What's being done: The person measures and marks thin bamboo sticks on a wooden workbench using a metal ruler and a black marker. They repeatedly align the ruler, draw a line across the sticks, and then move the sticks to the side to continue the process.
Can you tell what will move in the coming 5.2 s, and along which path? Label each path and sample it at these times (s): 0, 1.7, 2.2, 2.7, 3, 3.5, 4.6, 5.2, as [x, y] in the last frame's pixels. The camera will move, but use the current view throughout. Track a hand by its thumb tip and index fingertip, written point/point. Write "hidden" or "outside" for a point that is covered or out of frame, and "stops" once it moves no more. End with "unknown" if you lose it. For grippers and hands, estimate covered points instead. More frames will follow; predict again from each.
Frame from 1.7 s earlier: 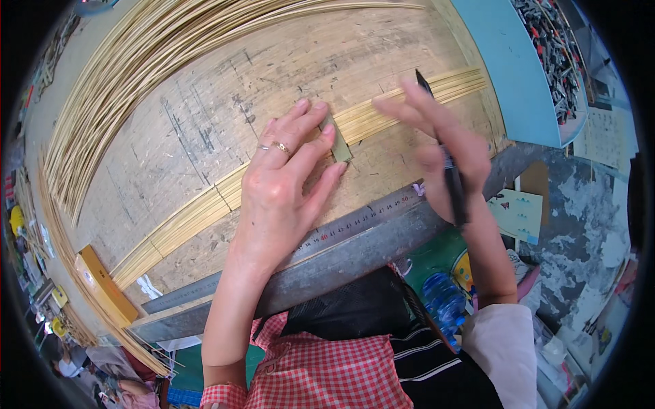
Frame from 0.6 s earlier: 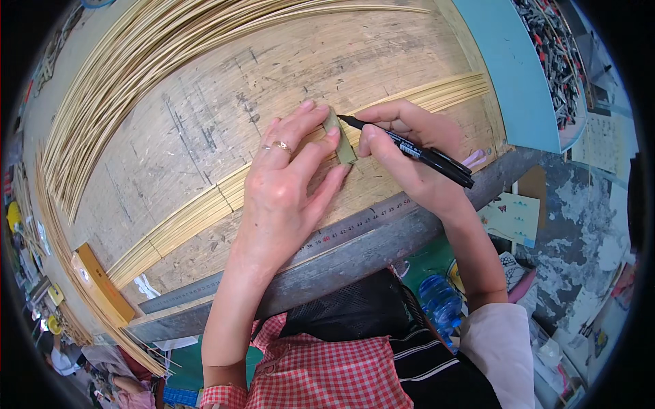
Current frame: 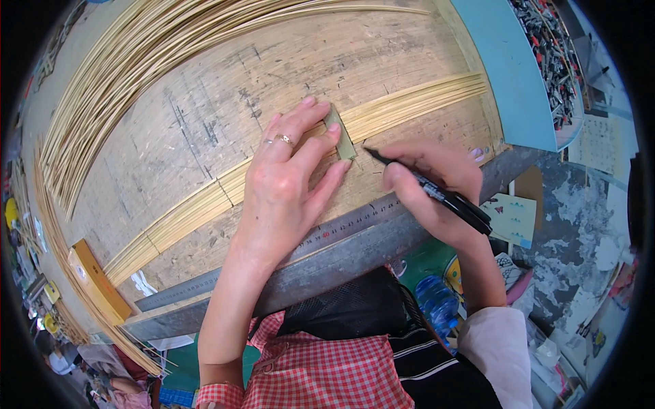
black marker: [431, 189] [308, 236] [315, 233] [320, 228] [320, 225] [324, 222] [318, 226] [184, 62]
small flat green bamboo guide: [341, 134] [293, 269] stops
bunch of thin bamboo sticks: [307, 144] [199, 202] [181, 220] [164, 203] [153, 198] [58, 224] hidden hidden
left hand: [337, 164]/[335, 133] [196, 239]/[179, 204] [184, 227]/[175, 219] [165, 204]/[159, 193] [158, 203]/[151, 192] [74, 282]/[59, 261] [180, 287]/[161, 262] [183, 283]/[163, 262]
right hand: [385, 173]/[382, 144] [293, 238]/[277, 223] [297, 229]/[280, 220] [306, 222]/[288, 214] [306, 222]/[289, 211] [309, 220]/[296, 211] [304, 227]/[284, 215] [179, 64]/[171, 61]

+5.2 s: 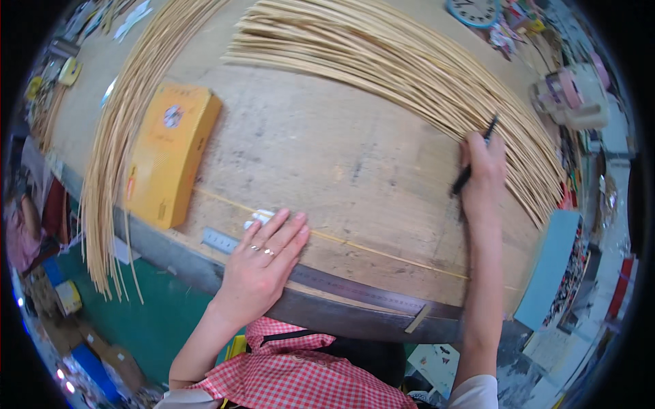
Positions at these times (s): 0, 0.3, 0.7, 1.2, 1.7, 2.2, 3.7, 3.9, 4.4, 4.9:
black marker: [475, 156] [487, 156] [490, 233] [471, 266] [475, 256] [467, 147] [465, 254] [452, 248] [463, 256] [446, 268]
single thin bamboo stick: hidden hidden [391, 156] [374, 223] [358, 237] stops
bunch of thin bamboo sticks: hidden hidden hidden hidden hidden [422, 104] [367, 208] [363, 205] [368, 203] [369, 197]
right hand: [469, 149]/[472, 145] [476, 146]/[479, 142] [475, 215]/[476, 213] [452, 256]/[454, 250] [449, 250]/[456, 241] [450, 142]/[456, 122] [446, 245]/[451, 234] [432, 242]/[436, 227] [434, 251]/[443, 232] [425, 266]/[427, 249]

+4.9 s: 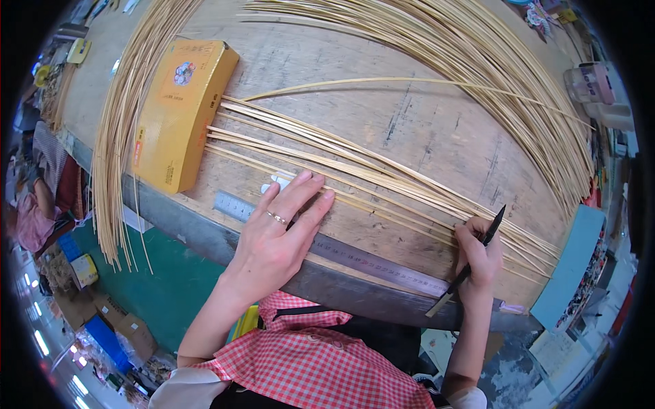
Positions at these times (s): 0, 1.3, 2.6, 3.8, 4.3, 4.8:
black marker: [475, 252] [486, 237] [513, 290] [588, 271] [548, 277] [462, 226]
single thin bamboo stick: [379, 195] [378, 201] [399, 224] [610, 223] hidden hidden
left hand: [307, 226]/[332, 195] [307, 225]/[333, 195] [303, 224]/[325, 196] [282, 209]/[308, 183] [298, 217]/[321, 195] [307, 224]/[333, 198]
right hand: [453, 247]/[458, 229] [470, 224]/[477, 213] [487, 286]/[494, 270] [593, 263]/[595, 263] [539, 249]/[542, 240] [448, 224]/[451, 204]

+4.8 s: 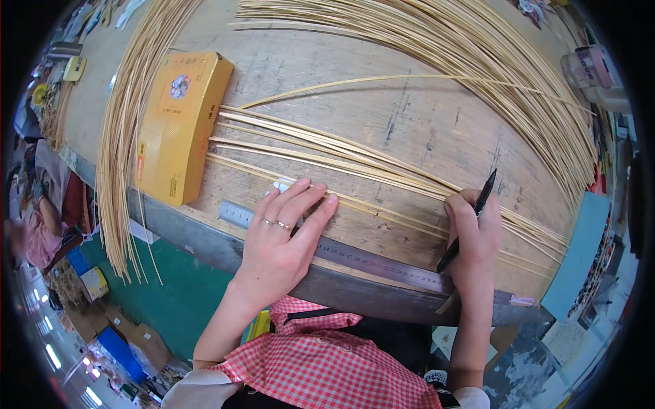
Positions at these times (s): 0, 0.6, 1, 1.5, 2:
black marker: [467, 221] [471, 219] [477, 238] [456, 242] [470, 220]
single thin bamboo stick: hidden [382, 181] [378, 196] [381, 203] [379, 205]
right hand: [452, 220]/[454, 200] [458, 217]/[462, 201] [449, 231]/[454, 220] [432, 245]/[433, 226] [457, 221]/[458, 202]

